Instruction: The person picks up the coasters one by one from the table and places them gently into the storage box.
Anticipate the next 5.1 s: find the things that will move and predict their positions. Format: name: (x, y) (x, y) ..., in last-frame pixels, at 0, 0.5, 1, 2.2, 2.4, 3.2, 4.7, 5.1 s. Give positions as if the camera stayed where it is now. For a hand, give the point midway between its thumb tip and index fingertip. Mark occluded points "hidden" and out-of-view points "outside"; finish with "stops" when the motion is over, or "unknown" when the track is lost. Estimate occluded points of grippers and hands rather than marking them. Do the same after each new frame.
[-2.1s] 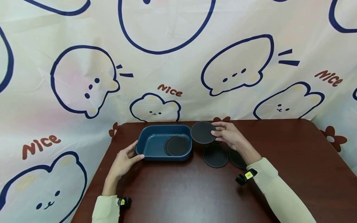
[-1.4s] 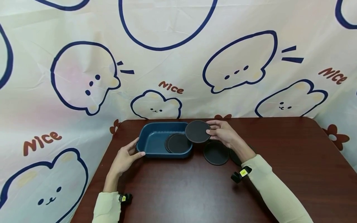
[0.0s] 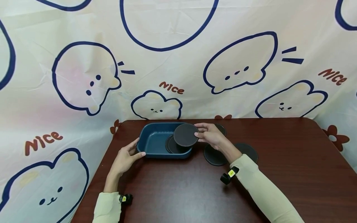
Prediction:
round black coaster: (186, 135) (183, 135) (181, 137) (179, 138) (178, 138) (180, 142) stops
right hand: (191, 129) (188, 130) (185, 130) (181, 130) (181, 131) (182, 129) (241, 138) (243, 146)

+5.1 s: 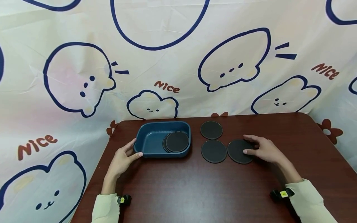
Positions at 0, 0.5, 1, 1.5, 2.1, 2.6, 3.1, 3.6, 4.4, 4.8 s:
round black coaster: (241, 152) (241, 151) (242, 151) (243, 151) (242, 148) (242, 143) (243, 138) (241, 134) (235, 133) (232, 134)
right hand: (239, 143) (239, 146) (241, 145) (244, 144) (245, 141) (247, 137) (248, 134) (245, 131) (240, 129) (237, 129)

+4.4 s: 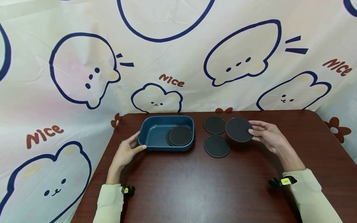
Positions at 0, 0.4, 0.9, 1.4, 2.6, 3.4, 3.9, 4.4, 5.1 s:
round black coaster: (239, 129) (236, 130) (233, 129) (228, 128) (212, 127) (208, 126) (203, 126) (197, 124) (189, 125)
right hand: (244, 126) (241, 126) (238, 125) (234, 123) (216, 122) (213, 121) (208, 121) (202, 118) (194, 119)

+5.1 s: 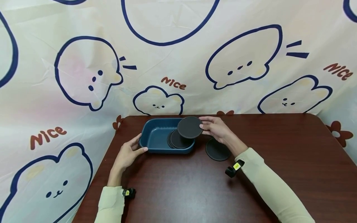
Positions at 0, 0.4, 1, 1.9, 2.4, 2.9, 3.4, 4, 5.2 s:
round black coaster: (190, 128) (186, 128) (181, 130) (180, 133) (181, 137) stops
right hand: (196, 121) (191, 122) (186, 124) (185, 125) (192, 120) (211, 117) (216, 117) (215, 119) (212, 125)

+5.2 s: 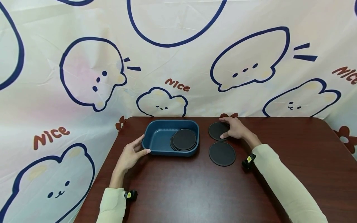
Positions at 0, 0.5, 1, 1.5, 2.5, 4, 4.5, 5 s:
round black coaster: (220, 131) (221, 129) (224, 130) (227, 128) (233, 131) (228, 131) (224, 132) (221, 132)
right hand: (216, 127) (219, 124) (224, 123) (230, 122) (237, 127) (234, 127) (229, 127) (227, 127)

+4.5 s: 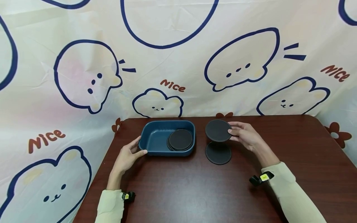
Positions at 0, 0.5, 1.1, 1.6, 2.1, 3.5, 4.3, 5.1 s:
round black coaster: (219, 131) (216, 131) (212, 130) (205, 130) (200, 131) (190, 133) (184, 133) (181, 134)
right hand: (224, 126) (222, 126) (217, 125) (211, 125) (206, 126) (195, 126) (189, 127) (185, 127)

